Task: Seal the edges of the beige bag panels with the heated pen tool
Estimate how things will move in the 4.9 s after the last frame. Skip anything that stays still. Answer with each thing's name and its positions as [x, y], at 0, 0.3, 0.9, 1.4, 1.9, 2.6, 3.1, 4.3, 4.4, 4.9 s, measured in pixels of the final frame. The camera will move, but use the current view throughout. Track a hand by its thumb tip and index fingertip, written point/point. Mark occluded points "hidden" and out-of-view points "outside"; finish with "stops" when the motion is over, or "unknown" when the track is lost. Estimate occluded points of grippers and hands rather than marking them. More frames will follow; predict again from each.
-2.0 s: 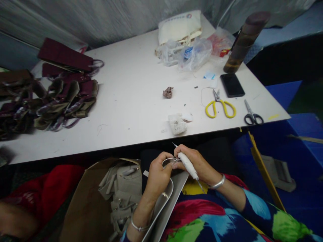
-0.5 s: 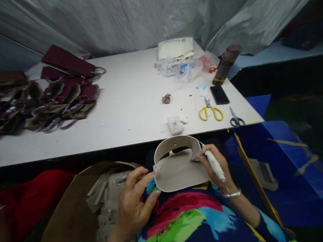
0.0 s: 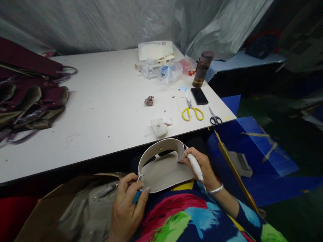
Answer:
beige bag: [164, 167] [164, 167] [166, 167] [142, 194] [123, 215] [131, 210] [115, 208] [153, 166] stops
white wrapped pen tool: [195, 167] [194, 167] [196, 166] [182, 184] [165, 174] [169, 177] [196, 139] [171, 126] [171, 127] [175, 134]
left hand: [144, 187]/[145, 186] [146, 189]/[146, 188] [147, 187]/[148, 188] [125, 175]/[121, 155] [139, 180]/[144, 162] [136, 175]/[137, 173] [120, 159]/[119, 159] [158, 152]/[158, 157] stops
right hand: [182, 159]/[186, 160] [185, 159]/[185, 160] [185, 159]/[186, 158] [163, 172]/[165, 176] [146, 167]/[148, 169] [147, 173]/[150, 170] [179, 134]/[174, 136] [168, 124]/[163, 118] [168, 123]/[163, 120] [169, 130]/[168, 129]

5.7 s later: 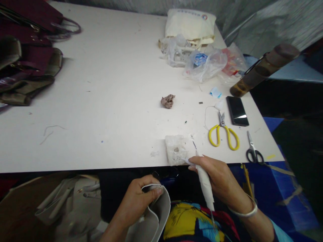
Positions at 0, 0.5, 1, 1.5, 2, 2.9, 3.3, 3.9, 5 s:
beige bag: [153, 215] [154, 214] [153, 214] [152, 216] [152, 218] [156, 241] outside outside outside
white wrapped pen tool: [204, 183] [203, 182] [200, 187] [197, 187] [207, 157] [237, 172] [221, 172] [219, 170] [212, 189]
small white glue bottle with red label: [190, 162] [189, 161] [190, 154] [191, 148] [191, 143] [189, 140] stops
left hand: [162, 189]/[160, 193] [164, 189]/[160, 194] [163, 190]/[160, 194] [162, 190]/[160, 194] [161, 190]/[161, 194] [170, 199]/[167, 202] [173, 201]/[170, 203] [175, 202]/[171, 201] [178, 206]/[176, 205]
right hand: [196, 167]/[190, 164] [197, 166]/[189, 163] [200, 167]/[189, 167] [204, 170]/[188, 169] [198, 148]/[196, 145] [208, 158]/[205, 156] [196, 165]/[197, 165] [194, 164]/[194, 162] [189, 193]/[189, 196]

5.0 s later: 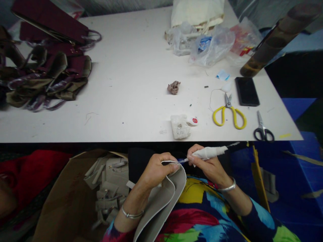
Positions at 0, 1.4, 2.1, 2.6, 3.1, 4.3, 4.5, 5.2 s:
beige bag: [163, 200] [151, 217] [149, 219] [140, 221] [125, 241] [130, 218] [127, 219] [129, 213]
white wrapped pen tool: [208, 153] [180, 178] [181, 182] [180, 182] [168, 211] [178, 210] [188, 212] [193, 202]
left hand: [180, 166]/[178, 167] [168, 173]/[167, 173] [168, 176]/[168, 169] [83, 229]/[83, 236] outside [139, 222]/[147, 219] [145, 226]/[152, 225] [151, 223]/[159, 219]
right hand: [187, 155]/[189, 159] [167, 175]/[169, 166] [171, 176]/[171, 172] [170, 178]/[170, 172] [159, 192]/[154, 195] [167, 195]/[162, 205] [172, 191]/[174, 201] [172, 188]/[180, 182]

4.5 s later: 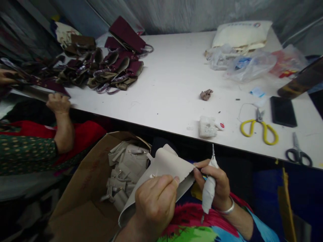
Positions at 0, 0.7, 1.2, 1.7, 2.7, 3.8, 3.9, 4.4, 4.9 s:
beige bag: [160, 175] [163, 171] [163, 174] [169, 180] [159, 172] [139, 198] [107, 222] [157, 211] [161, 198]
white wrapped pen tool: [209, 186] [215, 180] [224, 186] [215, 199] [193, 164] [240, 188] [239, 191] [192, 174] [182, 162]
left hand: [174, 183]/[179, 184] [180, 181]/[188, 180] [186, 190]/[190, 196] [168, 183]/[176, 183] [140, 205]/[145, 202] [92, 154]/[99, 174] [85, 141]/[89, 170] [174, 143]/[157, 162] [177, 137]/[161, 155]
right hand: [195, 170]/[200, 173] [197, 166]/[205, 163] [201, 174]/[209, 169] [198, 181]/[204, 185] [186, 160]/[187, 156] [214, 166]/[222, 167] [213, 167]/[220, 169] [174, 173]/[186, 159] [178, 154]/[182, 149]

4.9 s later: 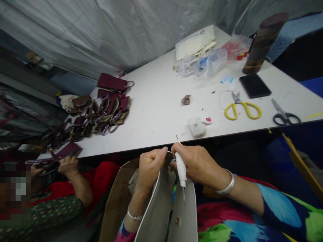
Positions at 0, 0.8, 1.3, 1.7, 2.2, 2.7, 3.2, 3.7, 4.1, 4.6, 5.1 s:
beige bag: [169, 205] [176, 198] [188, 195] [188, 197] [178, 194] [186, 179] [196, 170] [196, 167] [196, 167] [197, 171] [197, 173]
white wrapped pen tool: [180, 167] [185, 164] [205, 154] [210, 162] [206, 166] [205, 159] [230, 135] [226, 130] [222, 129] [221, 130] [219, 135]
left hand: [165, 148]/[159, 168] [159, 145]/[152, 169] [163, 158]/[155, 185] unknown
right hand: [175, 162]/[175, 156] [175, 164]/[177, 154] [184, 156]/[189, 150] [187, 160]/[192, 155] [188, 160]/[192, 159] [192, 150]/[194, 150] [210, 128]/[211, 129] [207, 128]/[208, 127] [205, 129]/[206, 127] [206, 132]/[206, 134] [204, 139]/[204, 141]

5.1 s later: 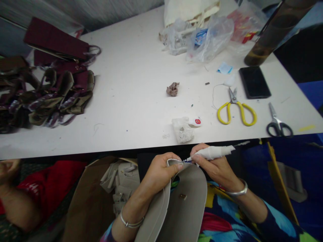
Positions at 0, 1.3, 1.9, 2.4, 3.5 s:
beige bag: [179, 203] [172, 193] [171, 196] [173, 198] [176, 214]
white wrapped pen tool: [212, 153] [222, 142] [223, 145] [205, 147] [207, 176]
left hand: [183, 166]/[181, 166] [173, 155]/[169, 155] [175, 157]/[171, 156] [177, 158]/[172, 156] [177, 165]/[174, 164]
right hand: [192, 155]/[191, 157] [199, 136]/[198, 137] [196, 143]/[195, 143] [188, 149]/[186, 152] [185, 166]/[183, 164]

